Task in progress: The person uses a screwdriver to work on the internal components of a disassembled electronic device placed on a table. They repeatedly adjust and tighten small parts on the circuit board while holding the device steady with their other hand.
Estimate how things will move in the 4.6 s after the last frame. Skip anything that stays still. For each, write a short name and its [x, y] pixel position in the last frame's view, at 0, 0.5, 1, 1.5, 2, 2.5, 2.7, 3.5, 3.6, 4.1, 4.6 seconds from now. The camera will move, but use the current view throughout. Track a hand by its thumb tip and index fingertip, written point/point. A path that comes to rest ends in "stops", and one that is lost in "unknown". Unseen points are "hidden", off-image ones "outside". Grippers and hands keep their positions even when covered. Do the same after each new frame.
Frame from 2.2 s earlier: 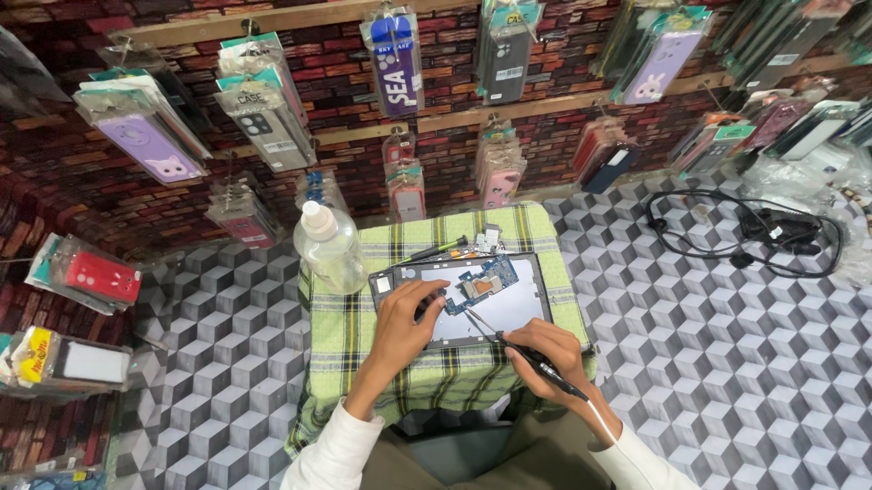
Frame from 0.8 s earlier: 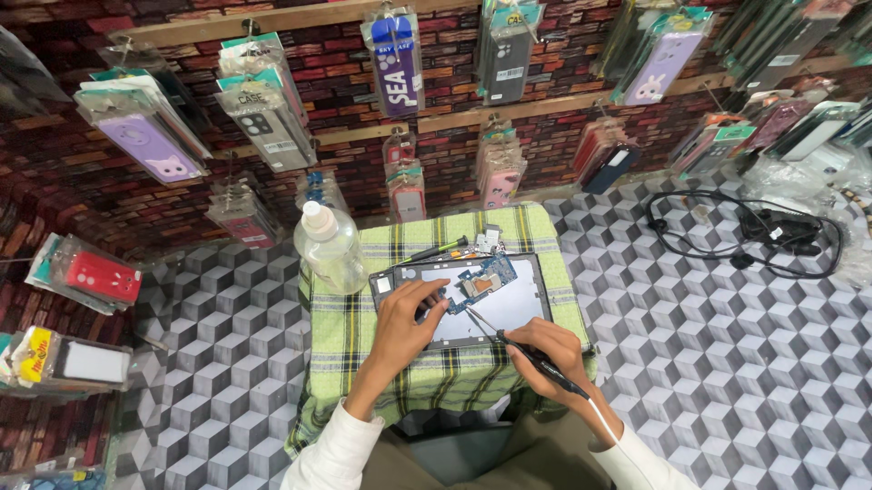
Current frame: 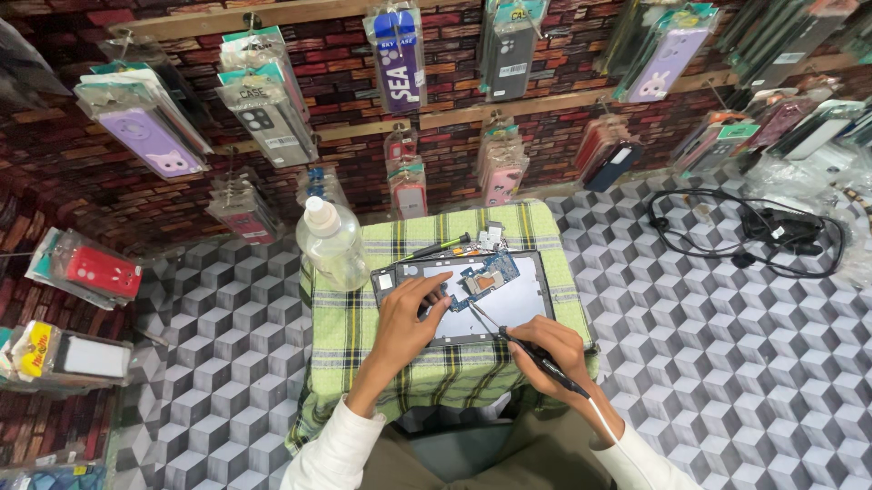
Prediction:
black soldering iron with white cord: [542, 359] [542, 360] [541, 360] [541, 360] [541, 360] [543, 360] [545, 360] [545, 338] [545, 338] [559, 315] [539, 307]
left hand: [448, 301]/[451, 274] [448, 301]/[450, 274] [447, 301]/[450, 272] [448, 301]/[450, 271] [448, 302]/[449, 271] [446, 303]/[449, 270] [448, 305]/[449, 270] [445, 300]/[447, 277] [444, 299]/[445, 271] [435, 284]/[439, 264] [465, 266]/[478, 247]
right hand: [514, 343]/[513, 330] [514, 344]/[513, 332] [514, 344]/[513, 332] [514, 344]/[513, 332] [515, 344]/[512, 332] [515, 344]/[514, 330] [515, 343]/[515, 331] [521, 328]/[521, 315] [523, 327]/[522, 315] [538, 319]/[535, 278] [503, 306]/[506, 287]

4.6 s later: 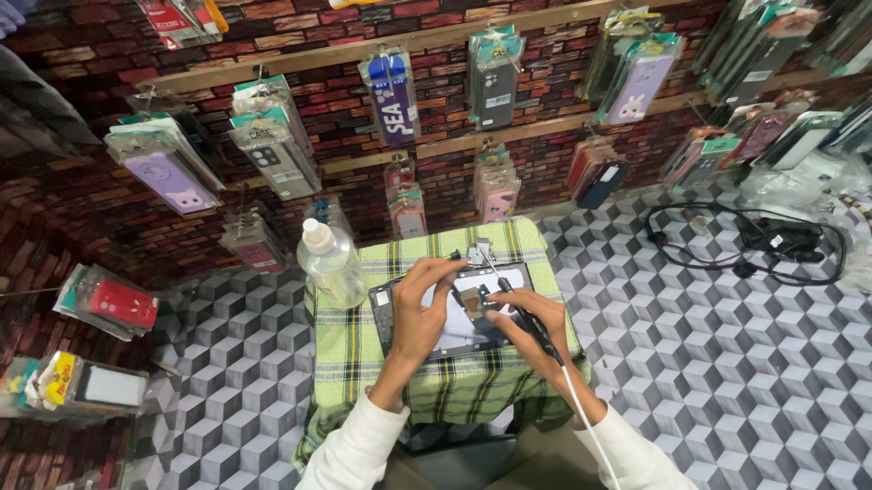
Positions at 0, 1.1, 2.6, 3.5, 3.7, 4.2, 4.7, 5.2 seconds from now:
black soldering iron with white cord: [526, 314] [541, 321] [559, 367] [558, 365] [558, 365] [564, 362] stops
blue circuit board: [474, 302] [455, 285] [456, 300] stops
left hand: [453, 277]/[464, 259] [440, 296]/[444, 292] [436, 302]/[435, 287] [434, 302]/[439, 283] stops
right hand: [492, 315]/[494, 297] [515, 308]/[516, 302] [537, 344]/[538, 345] stops

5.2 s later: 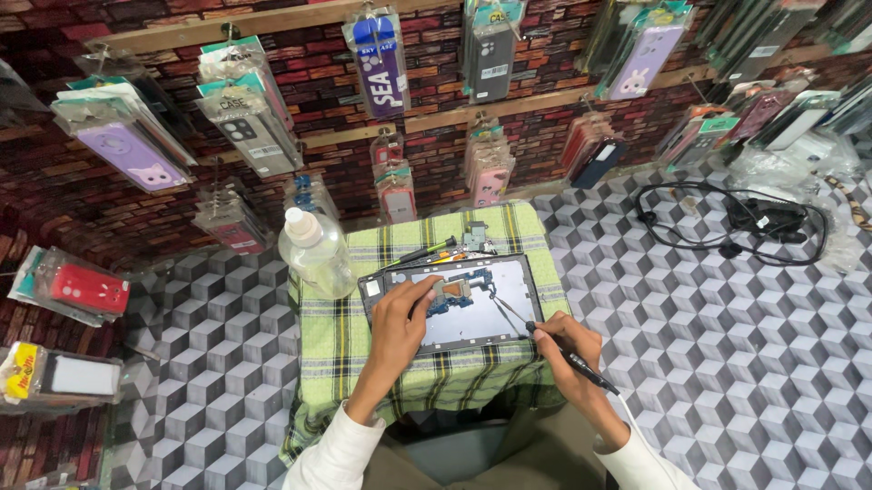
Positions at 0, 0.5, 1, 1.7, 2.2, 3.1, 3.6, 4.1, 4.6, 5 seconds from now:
black soldering iron with white cord: [564, 354] [564, 354] [564, 352] [561, 350] [559, 350] [555, 345] [550, 347] stops
right hand: [539, 333]/[538, 332] [539, 332]/[537, 331] [539, 329]/[538, 329] [537, 328]/[538, 327] [535, 328]/[535, 325] [531, 323]/[531, 319] [525, 323]/[529, 319] stops

